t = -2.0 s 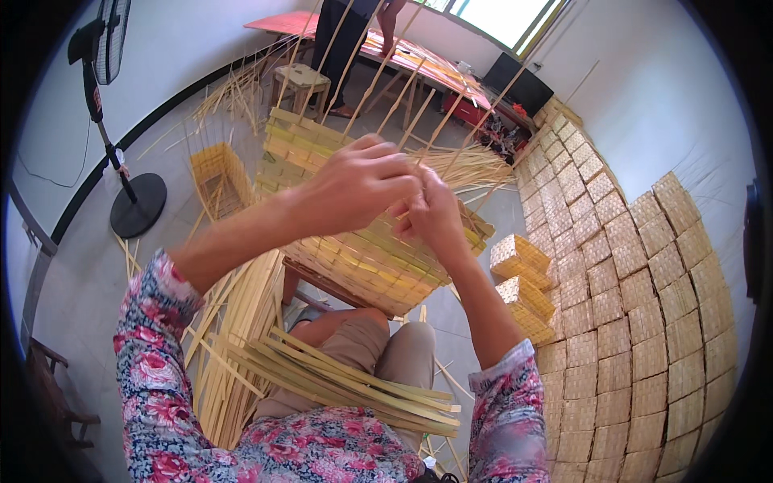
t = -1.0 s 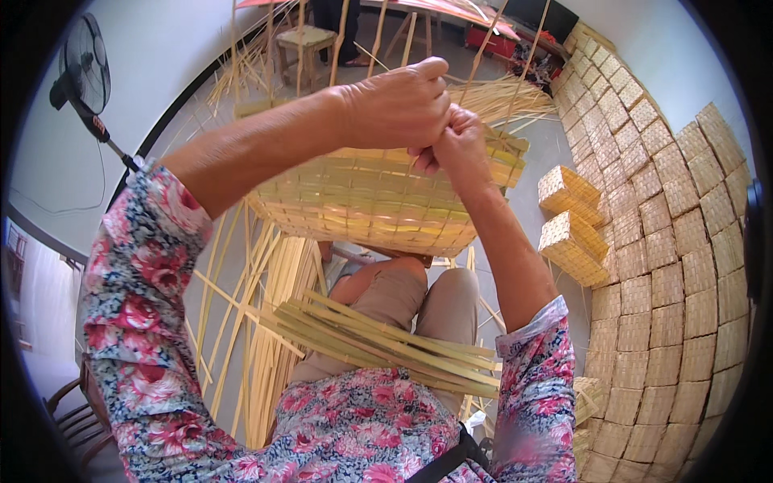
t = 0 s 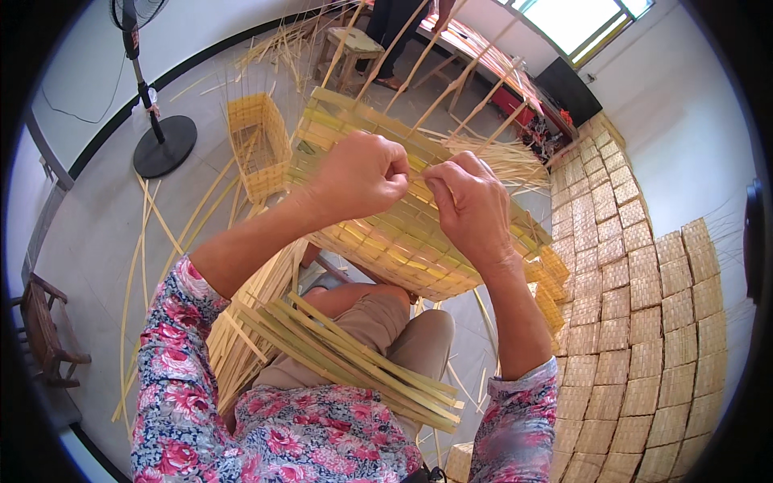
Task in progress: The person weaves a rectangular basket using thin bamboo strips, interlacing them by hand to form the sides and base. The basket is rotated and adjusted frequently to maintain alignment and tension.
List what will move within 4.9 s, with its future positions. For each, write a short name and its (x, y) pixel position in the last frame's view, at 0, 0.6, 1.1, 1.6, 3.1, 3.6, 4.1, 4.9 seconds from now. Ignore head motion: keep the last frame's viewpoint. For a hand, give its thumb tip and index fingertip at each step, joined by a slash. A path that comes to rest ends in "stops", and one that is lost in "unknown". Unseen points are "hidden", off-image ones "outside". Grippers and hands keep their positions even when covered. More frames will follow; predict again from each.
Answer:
left hand: (399, 176)/(396, 172) (399, 199)/(409, 191) (415, 174)/(418, 169) (416, 166)/(405, 163) (433, 161)/(417, 162) (425, 165)/(421, 157) (436, 157)/(433, 155) (426, 142)/(421, 148)
right hand: (431, 179)/(434, 176) (433, 199)/(435, 194) (438, 191)/(444, 191) (441, 196)/(447, 196) (441, 180)/(444, 177) (484, 174)/(490, 165) (464, 160)/(456, 147) (480, 166)/(481, 155)

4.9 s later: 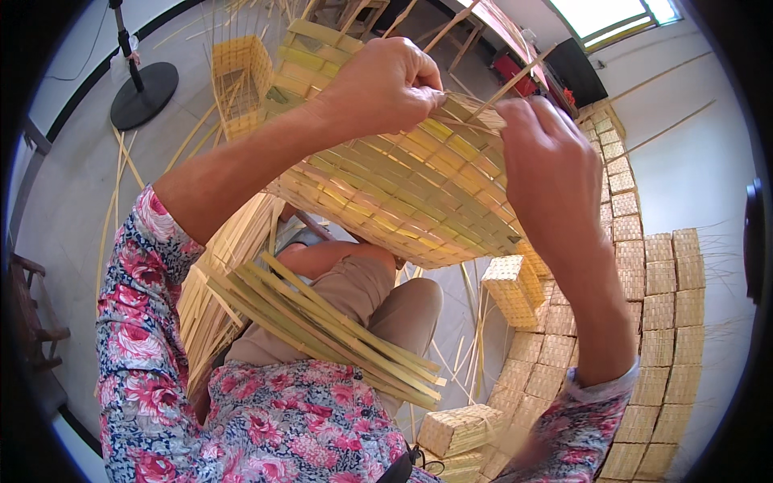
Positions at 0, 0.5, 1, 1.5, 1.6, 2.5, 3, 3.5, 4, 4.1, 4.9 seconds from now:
large unfinished woven bamboo basket: (405, 175) (407, 179) (405, 205) (393, 205) (398, 207) (417, 191) (413, 176) (424, 175) (420, 179) (420, 181) (426, 185)
left hand: (440, 98)/(433, 104) (441, 108)/(443, 97) (462, 180)/(471, 171) (454, 194)/(462, 182) (454, 192)/(461, 181) (487, 166)/(487, 160) (449, 160)/(451, 144) (448, 142)/(439, 132) (439, 142)/(433, 130) (437, 144)/(432, 132) (428, 152)/(451, 141)
right hand: (503, 135)/(505, 123) (474, 180)/(469, 177) (484, 193)/(477, 187) (484, 206)/(478, 192) (482, 206)/(475, 196) (426, 243)/(427, 223) (491, 147)/(495, 155) (490, 147)/(492, 158) (485, 151)/(485, 160) (484, 152)/(484, 161) (493, 151)/(493, 164)

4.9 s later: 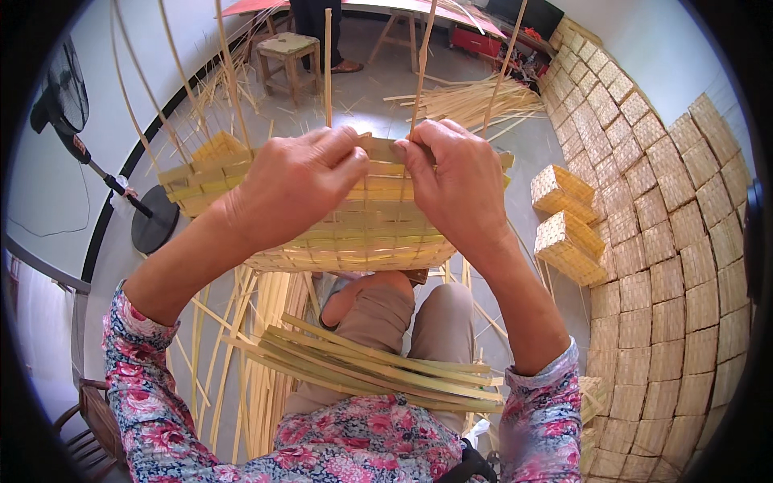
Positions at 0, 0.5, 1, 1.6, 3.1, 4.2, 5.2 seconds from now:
large unfinished woven bamboo basket: (356, 208) (347, 203) (340, 198) (315, 201) (308, 207) (306, 224) (312, 218)
left hand: (347, 177)/(356, 157) (328, 156)/(313, 131) (345, 152)/(317, 90) (276, 197)/(277, 174) (262, 195)/(262, 184) (252, 166)/(259, 168) (247, 169)/(248, 168)
right hand: (402, 142)/(416, 152) (398, 142)/(412, 148) (402, 136)/(411, 131) (399, 138)/(399, 116) (309, 170)/(300, 142) (265, 171)/(260, 179) (272, 165)/(266, 170)

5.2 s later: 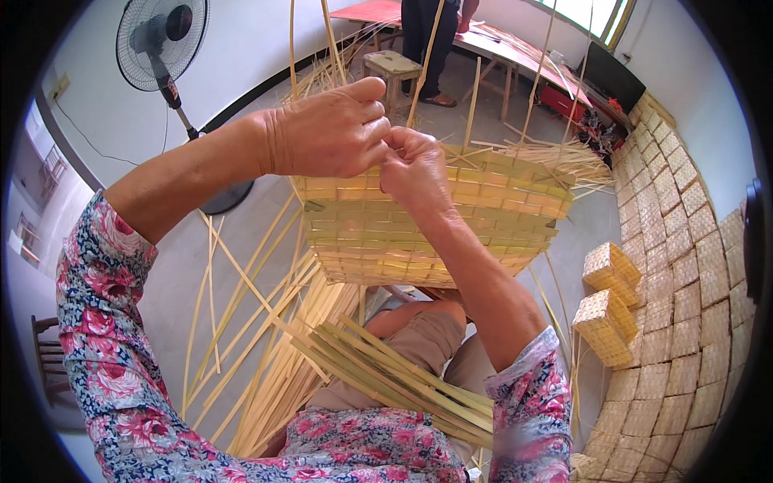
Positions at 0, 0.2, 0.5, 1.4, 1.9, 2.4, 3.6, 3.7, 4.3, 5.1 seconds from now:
large unfinished woven bamboo basket: (405, 220) (411, 212) (415, 211) (375, 226) (373, 224) (377, 226) (380, 225) (380, 225) (380, 217) (394, 219)
left hand: (352, 142)/(355, 140) (359, 136)/(363, 133) (346, 151)/(355, 126) (319, 187)/(311, 181) (322, 146)/(323, 144) (320, 200)/(325, 183) (344, 181)/(349, 178) (344, 181)/(348, 178) (350, 184)/(345, 173) (357, 165)/(362, 158)
right hand: (376, 149)/(368, 151) (379, 139)/(374, 143) (391, 134)/(386, 140) (344, 171)/(338, 164) (346, 148)/(345, 148) (361, 174)/(354, 174) (370, 168)/(368, 164) (370, 167)/(368, 164) (371, 162)/(364, 156) (374, 152)/(352, 146)

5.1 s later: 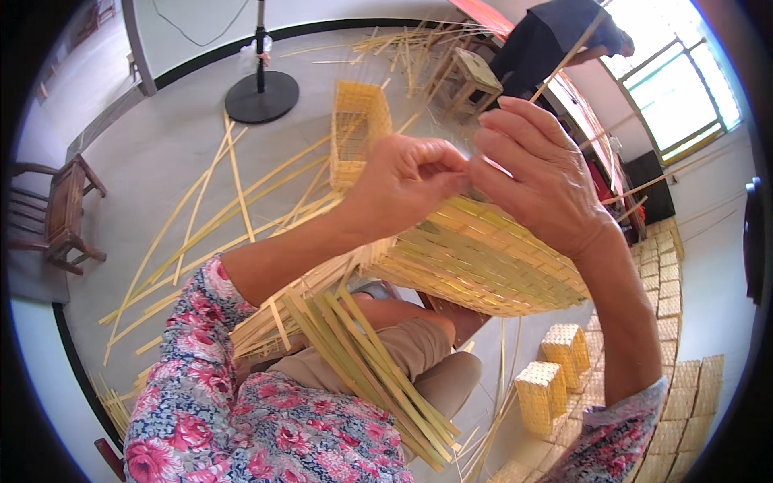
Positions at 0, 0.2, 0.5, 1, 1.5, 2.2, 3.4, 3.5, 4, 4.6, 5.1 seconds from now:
large unfinished woven bamboo basket: (477, 248) (474, 253) (460, 253) (466, 250) (476, 262) (510, 262) (488, 254) (486, 256) (484, 253) (482, 254) (474, 240)
left hand: (467, 182)/(471, 177) (465, 182)/(467, 179) (459, 156)/(459, 158) (433, 149)/(435, 154) (461, 225)/(488, 213) (482, 215)/(492, 203) (471, 192)/(473, 178) (472, 194)/(469, 180) (464, 185)/(463, 175) (453, 193)/(471, 187) (381, 86)/(388, 75)
right hand: (492, 184)/(481, 169) (488, 192)/(482, 179) (483, 173)/(483, 164) (481, 230)/(478, 227) (485, 230)/(487, 230) (479, 246)/(491, 218) (520, 212)/(531, 219) (520, 212)/(531, 219) (520, 217)/(532, 223) (515, 218)/(529, 225) (530, 226)/(537, 216)

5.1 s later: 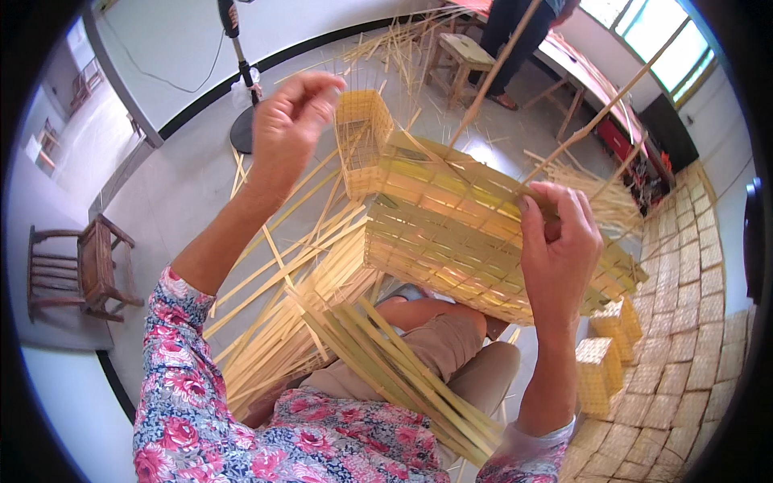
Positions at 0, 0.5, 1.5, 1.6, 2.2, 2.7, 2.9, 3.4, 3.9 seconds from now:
large unfinished woven bamboo basket: (471, 229) (492, 236) (487, 191) (506, 202) (534, 232) (554, 247) (556, 244) (551, 248) (547, 237)
left hand: (337, 98)/(342, 85) (375, 214)/(389, 188) (564, 275)/(557, 260) (565, 288)/(565, 279) (581, 314)/(582, 296) (644, 241)/(654, 255) (639, 242)/(649, 259) (635, 239)/(642, 238) (609, 238)/(633, 233)
right hand: (529, 201)/(535, 189) (498, 343)/(498, 323) (411, 411)/(416, 401) (411, 410)/(417, 405) (417, 418)/(424, 408) (640, 251)/(642, 238) (635, 251)/(632, 240) (638, 246)/(634, 241) (641, 237)/(637, 233)

